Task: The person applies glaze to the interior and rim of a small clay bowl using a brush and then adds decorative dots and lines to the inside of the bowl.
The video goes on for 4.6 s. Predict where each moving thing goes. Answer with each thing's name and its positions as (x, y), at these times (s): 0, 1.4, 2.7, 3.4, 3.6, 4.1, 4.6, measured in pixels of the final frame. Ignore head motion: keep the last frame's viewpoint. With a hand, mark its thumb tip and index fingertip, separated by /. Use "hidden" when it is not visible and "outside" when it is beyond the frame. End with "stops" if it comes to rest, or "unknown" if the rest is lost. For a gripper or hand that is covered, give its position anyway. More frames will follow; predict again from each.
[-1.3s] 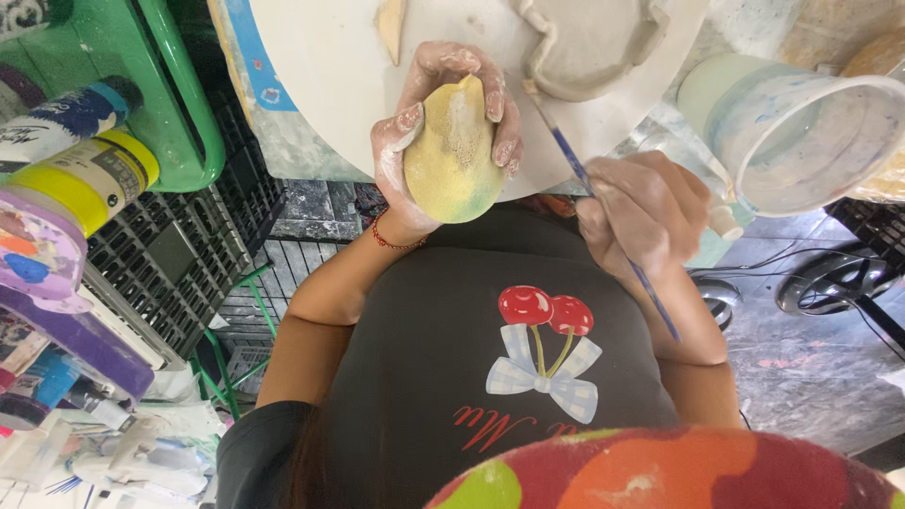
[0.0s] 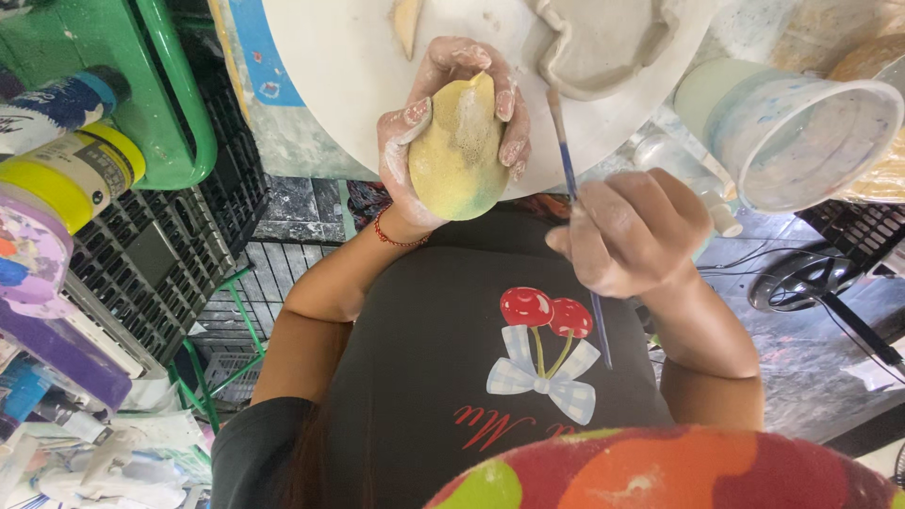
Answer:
yellow sponge: (458, 150) (440, 152) (443, 149) (435, 129) (436, 124) (443, 121) (444, 122)
blue paintbrush: (580, 226) (713, 125) (616, 227) (691, 237) (674, 219) (677, 224) (705, 220)
left hand: (418, 105)/(477, 80) (399, 106)/(466, 84) (404, 98)/(470, 79) (381, 82)/(453, 57) (383, 76)/(454, 53) (390, 69)/(457, 56) (392, 74)/(456, 58)
right hand: (538, 222)/(571, 208) (698, 97)/(717, 95) (600, 223)/(631, 218) (694, 242)/(693, 230) (679, 234)/(679, 219) (679, 230)/(678, 218) (710, 210)/(691, 190)

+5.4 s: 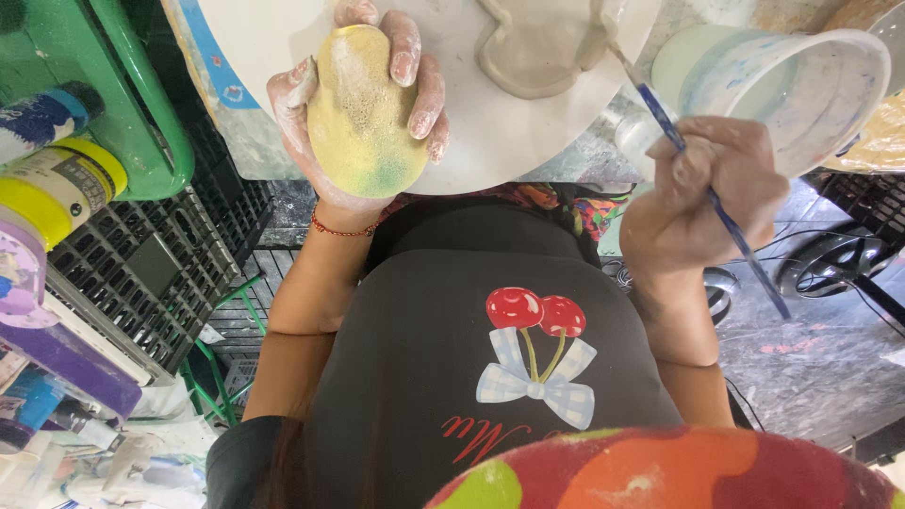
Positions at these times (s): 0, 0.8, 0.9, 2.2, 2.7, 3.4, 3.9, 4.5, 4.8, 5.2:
yellow sponge: (363, 113) (369, 191) (369, 193) (399, 212) (448, 218) (447, 214) (433, 202) (427, 190) stops
blue paintbrush: (697, 173) (629, 149) (632, 155) (701, 156) (670, 255) (678, 259) (705, 196) (692, 181) (665, 213) (623, 201)
left hand: (298, 67)/(369, 42) (352, 122)/(505, 98) (352, 125)/(503, 107) (396, 166)/(528, 131) (444, 203)/(530, 115) (443, 194)/(529, 108) (424, 165)/(510, 57) (412, 151)/(482, 24) stops
right hand: (698, 156)/(712, 151) (659, 173)/(666, 155) (666, 169)/(670, 155) (744, 170)/(734, 137) (668, 248)/(710, 225) (680, 240)/(672, 205) (741, 207)/(734, 179) (649, 140)/(677, 139) (617, 171)/(654, 180) (597, 173)/(613, 178)

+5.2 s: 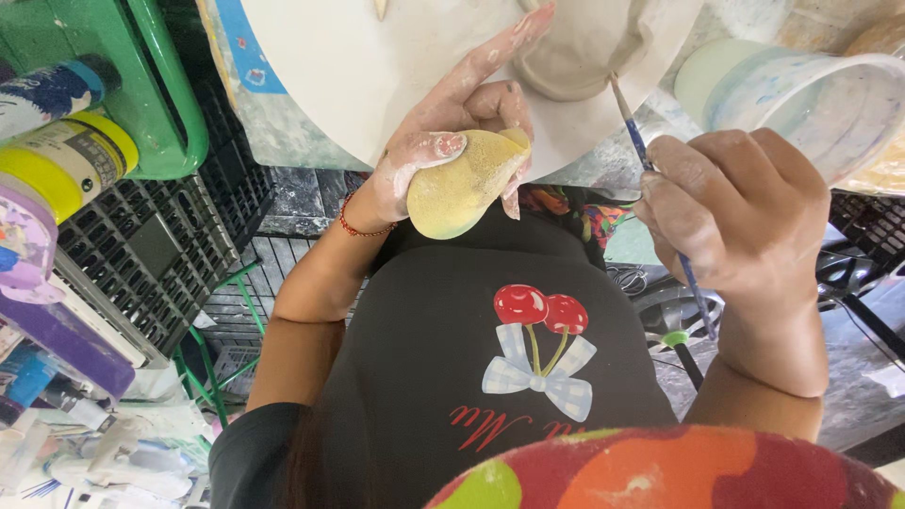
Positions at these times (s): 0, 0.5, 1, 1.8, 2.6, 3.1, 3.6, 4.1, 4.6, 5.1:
yellow sponge: (462, 184) (440, 185) (424, 190) (426, 182) (447, 166) (446, 161) (432, 147) (428, 142) (389, 116) (388, 122)
blue paintbrush: (663, 206) (642, 199) (606, 114) (725, 73) (701, 197) (677, 206) (770, 130) (636, 153) (651, 177) (596, 215)
left hand: (454, 147)/(528, 26) (447, 144)/(526, 32) (439, 153)/(529, 46) (441, 145)/(534, 48) (439, 127)/(528, 41) (431, 119)/(527, 31) (424, 109)/(525, 41) (420, 99)/(524, 40) (343, 84)/(463, 10) (348, 88)/(461, 8)
right hand: (635, 177)/(658, 183) (632, 170)/(658, 168) (630, 107)/(653, 92) (714, 76)/(730, 63) (645, 195)/(675, 189) (599, 193)/(646, 173) (723, 135)/(764, 121) (594, 174)/(629, 160) (613, 172)/(644, 160) (558, 202)/(590, 185)

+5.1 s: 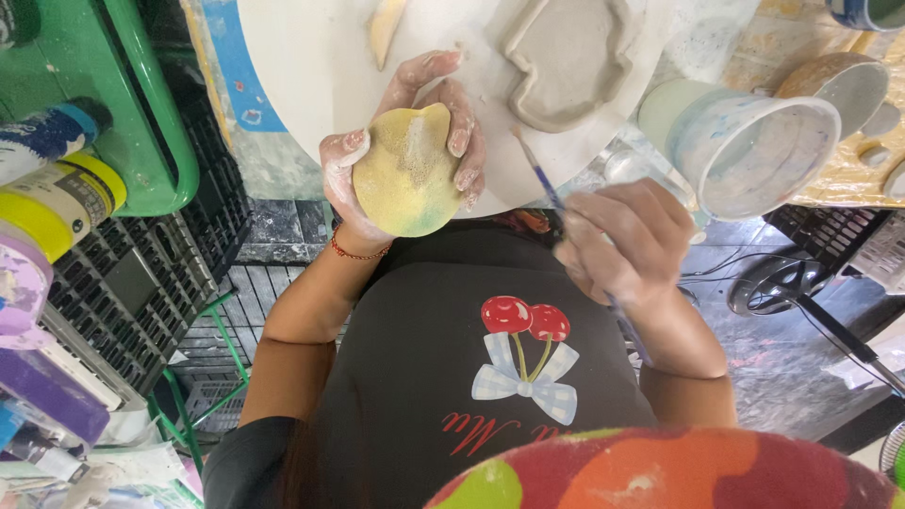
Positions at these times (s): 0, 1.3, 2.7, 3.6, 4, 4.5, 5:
yellow sponge: (406, 173) (426, 70) stops
blue paintbrush: (584, 247) (682, 217) outside stops
gray unfired clay dish: (568, 61) (568, 61) (568, 61) (568, 61) (626, 6) (672, 61) (821, 286)
left hand: (356, 134)/(453, 63) outside (533, 214)/(577, 77) (538, 117)/(497, 95) (621, 96)/outside (644, 128)/(777, 21) (692, 338)/outside
right hand: (544, 227)/(572, 213) (646, 166)/(653, 163) (516, 330)/(591, 211) (513, 258)/(552, 257) (529, 270)/(557, 265) (631, 232)/(609, 229) (903, 347)/(891, 184)

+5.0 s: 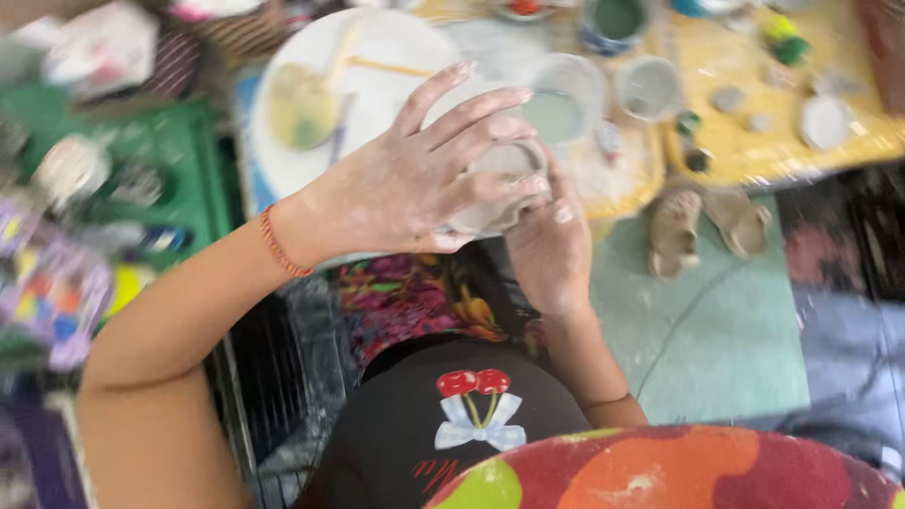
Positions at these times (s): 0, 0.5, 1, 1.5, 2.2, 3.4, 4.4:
gray unfired clay dish: (498, 184) (704, 217) (730, 230) (723, 233) (726, 228) (689, 171) (684, 166)
small round gray clay piece: (727, 99) (727, 99) (727, 99) (727, 99) (727, 99) hidden (778, 185)
left hand: (459, 246)/(544, 183) (650, 248)/(769, 203) (687, 257)/(780, 212) (682, 255)/(769, 216) (679, 254)/(778, 206) (664, 185)/(648, 169) (654, 188)/(658, 157)
right hand: (568, 195)/(537, 138) (758, 249)/(734, 220) (780, 265)/(765, 247) (771, 269)/(775, 252) (765, 258)/(788, 248) (755, 230)/(766, 216) (783, 188)/(805, 190)

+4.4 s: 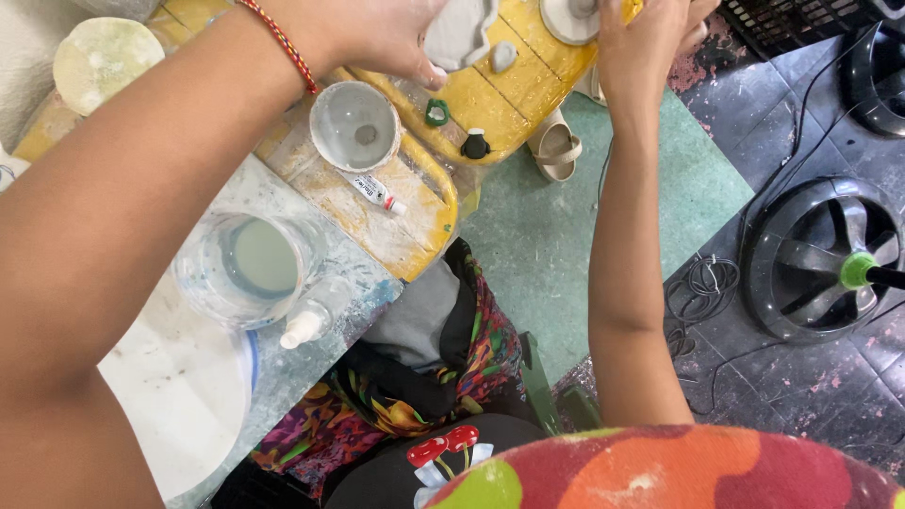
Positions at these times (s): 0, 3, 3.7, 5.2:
gray unfired clay dish: (460, 28) (474, 110) (474, 110) hidden
blue bowl with checkered rim: hidden outside (230, 500) (194, 408)
small round gray clay piece: (583, 6) hidden (297, 374) hidden
left hand: (436, 84)/(423, 29) outside (165, 412)/(268, 325) (189, 505)/(156, 446)
right hand: outside (539, 83)/outside outside/(339, 420) (247, 395)/(219, 375)

